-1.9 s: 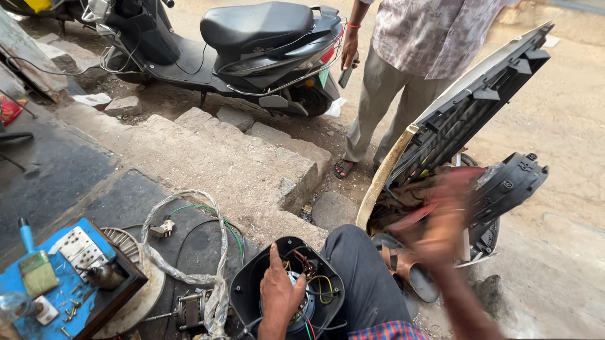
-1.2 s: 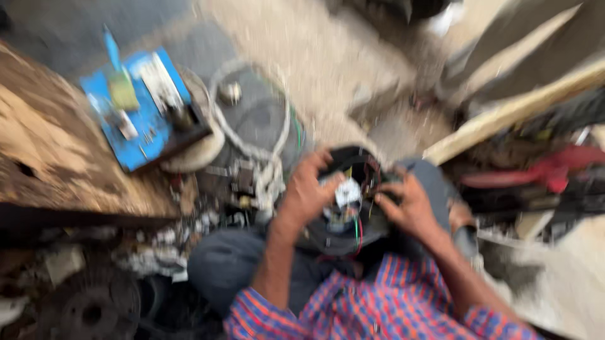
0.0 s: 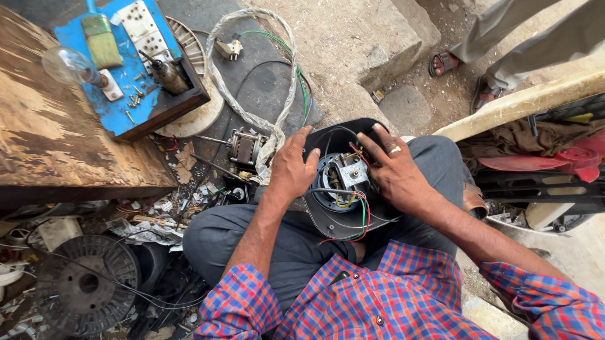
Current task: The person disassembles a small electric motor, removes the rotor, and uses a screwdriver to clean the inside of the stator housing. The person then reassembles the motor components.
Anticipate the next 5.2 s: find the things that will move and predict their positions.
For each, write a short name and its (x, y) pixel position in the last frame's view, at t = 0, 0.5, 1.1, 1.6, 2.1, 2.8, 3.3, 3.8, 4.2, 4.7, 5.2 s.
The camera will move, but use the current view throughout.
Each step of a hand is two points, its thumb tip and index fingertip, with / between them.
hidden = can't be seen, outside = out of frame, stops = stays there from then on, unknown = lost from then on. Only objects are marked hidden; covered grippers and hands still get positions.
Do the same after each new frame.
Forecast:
right hand: (373, 176)/(362, 159) (369, 179)/(369, 175) (374, 173)/(374, 158) (370, 177)/(355, 151) (369, 179)/(350, 165) (387, 176)/(380, 166) (381, 176)/(364, 164) (375, 177)/(370, 166) (376, 172)/(370, 172) (378, 168)/(373, 169) (390, 180)/(381, 169)

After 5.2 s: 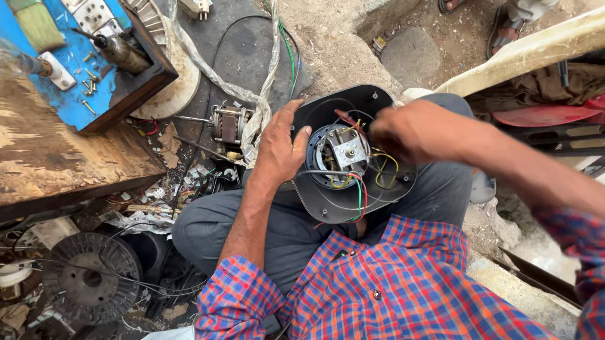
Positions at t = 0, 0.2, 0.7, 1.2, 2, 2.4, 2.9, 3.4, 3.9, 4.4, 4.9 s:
black plastic motor housing with wires: (351, 154) (352, 152) (350, 145) (354, 150) (346, 158) (366, 141) (349, 155) (348, 148) (358, 145) stops
electric motor with round grey collar: (341, 155) (344, 153) (340, 146) (348, 145) (345, 158) (360, 147) (343, 158) (342, 151) (349, 145) (345, 144) (350, 147)
left hand: (306, 129)/(298, 100) (309, 126)/(300, 95) (384, 178)/(386, 148) (383, 178)/(381, 166) (319, 196)/(315, 173) (341, 181)/(347, 159) (285, 182)/(270, 163) (295, 146)/(268, 128) (293, 129)/(284, 123) (293, 136)/(290, 137) (280, 170)/(279, 155)
right hand: (392, 153)/(382, 141) (428, 207)/(418, 196) (459, 209)/(458, 193) (442, 185)/(439, 165) (369, 124)/(376, 117) (351, 212)/(342, 198) (402, 162)/(407, 143) (401, 161)/(402, 160) (416, 154)/(421, 155) (398, 163)/(398, 161) (407, 173)/(398, 158)

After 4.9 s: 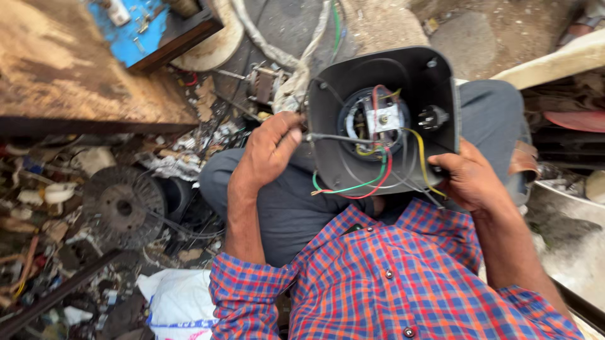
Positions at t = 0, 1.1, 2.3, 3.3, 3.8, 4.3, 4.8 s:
black plastic motor housing with wires: (381, 123) (385, 108) (307, 76) outside (289, 12) (304, 15) (282, 1)
electric motor with round grey collar: (376, 121) (375, 122) (350, 93) (358, 111) (351, 113) (345, 115) (350, 113)
left hand: (299, 132)/(301, 116) (329, 127)/(309, 97) (261, 120)/(252, 98) (245, 22)/(229, 15) (242, 15)/(226, 11) (271, 3)/outside (355, 141)/(338, 85)
right hand: (432, 158)/(426, 141) (451, 139)/(436, 129) (358, 143)/(388, 82) (345, 77)/(350, 80) (330, 83)/(351, 91) (319, 85)/(348, 88) (320, 82)/(347, 89)

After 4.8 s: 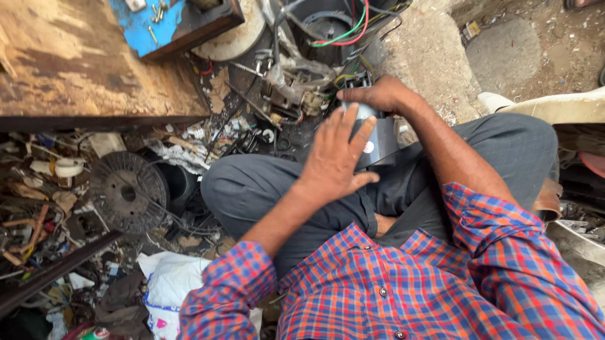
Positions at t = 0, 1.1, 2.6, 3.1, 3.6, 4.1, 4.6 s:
electric motor with round grey collar: (371, 132) (358, 109) (369, 58) (359, 64) (369, 51) (363, 58) (367, 64)
left hand: (372, 173)/(366, 116) (344, 110)/(328, 82) (336, 102)/(318, 71) (189, 269)/(182, 263) outside unknown
right hand: (344, 97)/(372, 104) (358, 157)/(390, 71) (356, 90)/(369, 63) (347, 93)/(355, 62) (350, 88)/(364, 48) (339, 106)/(364, 59) (344, 109)/(358, 63)

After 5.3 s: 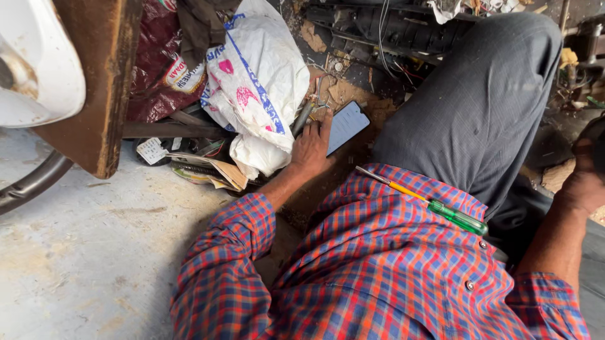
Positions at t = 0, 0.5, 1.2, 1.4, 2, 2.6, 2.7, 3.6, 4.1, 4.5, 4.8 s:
electric motor with round grey collar: (594, 146) outside (601, 181) (598, 182) outside (594, 176) (600, 176) (604, 181) (569, 191) (552, 199) (563, 195)
green and yellow screwdriver: (425, 201) (425, 201) (484, 188) (479, 195) outside outside outside outside (597, 160) (566, 167) (552, 162)
left hand: (334, 158)/(323, 110) (332, 182)/(334, 152) (474, 208)/(498, 191) (485, 217)/(505, 200) outside outside outside outside (568, 161)/(602, 142) (532, 167)/(566, 151) (521, 163)/(553, 148)
right hand: (579, 146)/(592, 141) (573, 155)/outside (537, 182)/(571, 180) (541, 186)/(576, 182) (570, 188)/(590, 184) (551, 184)/(575, 180) (549, 183)/(577, 181) (546, 210)/outside (535, 228)/(587, 198) (536, 234)/(567, 198) (545, 235)/(570, 187)

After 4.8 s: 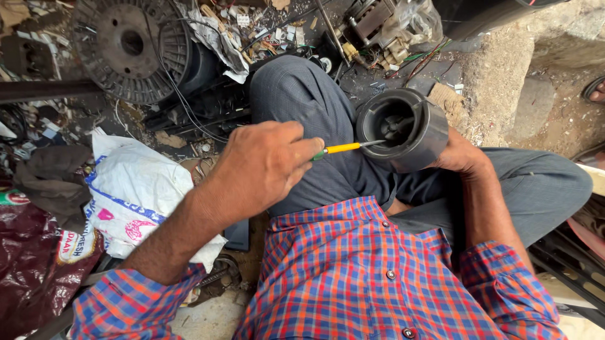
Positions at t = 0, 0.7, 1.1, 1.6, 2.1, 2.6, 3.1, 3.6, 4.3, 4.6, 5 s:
electric motor with round grey collar: (402, 129) (401, 130) (397, 131) (399, 133) (394, 128) (396, 128) (392, 128) (393, 126) (393, 120) (392, 122) (393, 127)
green and yellow screwdriver: (333, 149) (332, 163) (329, 175) (347, 190) (339, 177) (337, 178) (334, 179) (340, 186) (334, 168) (338, 170) (343, 188)
left hand: (309, 168)/(319, 144) (308, 189)/(304, 161) (312, 201)/(308, 176) (335, 213)/(339, 203) (320, 211)/(316, 178) (318, 212)/(311, 178) (317, 209)/(310, 181) (328, 212)/(321, 191) (318, 195)/(312, 173) (325, 197)/(317, 179) (333, 211)/(335, 199)
right hand: (409, 170)/(404, 119) (398, 172)/(394, 118) (399, 173)/(397, 122) (403, 169)/(403, 127) (401, 168)/(398, 128) (397, 170)/(393, 126) (393, 170)/(390, 129) (395, 166)/(393, 127) (392, 161)/(390, 124) (389, 161)/(389, 122) (395, 165)/(398, 123)

